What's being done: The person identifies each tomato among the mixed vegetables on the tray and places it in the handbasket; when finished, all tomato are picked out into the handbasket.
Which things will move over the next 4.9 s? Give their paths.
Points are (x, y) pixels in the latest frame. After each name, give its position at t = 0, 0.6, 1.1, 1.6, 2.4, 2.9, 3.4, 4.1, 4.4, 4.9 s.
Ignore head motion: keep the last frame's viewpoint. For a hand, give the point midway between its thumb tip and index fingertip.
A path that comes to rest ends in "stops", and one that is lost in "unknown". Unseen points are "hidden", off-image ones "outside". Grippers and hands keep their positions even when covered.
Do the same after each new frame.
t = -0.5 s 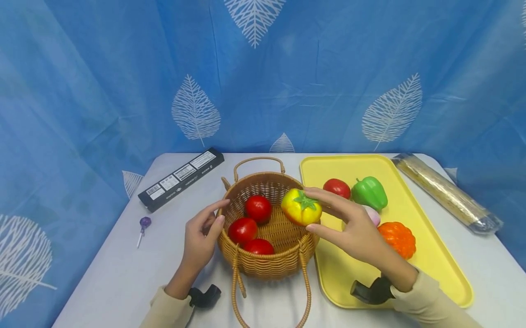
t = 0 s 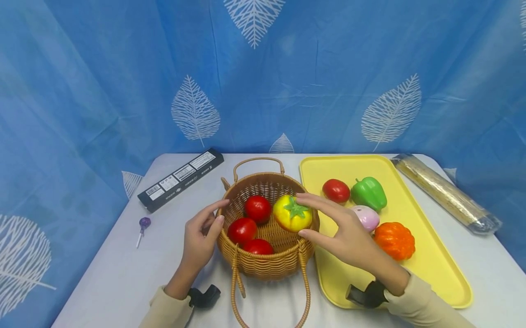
red and yellow tomato with green stem: (293, 213) (286, 241) stops
red tomato: (336, 190) (336, 190) (336, 190) (336, 190) (328, 194) (328, 194) (327, 194) (329, 183) (328, 179) (322, 178)
right hand: (301, 217) (318, 206) (343, 177) (342, 172) (330, 187) (329, 189) (328, 190) (330, 179) (330, 176) (324, 174)

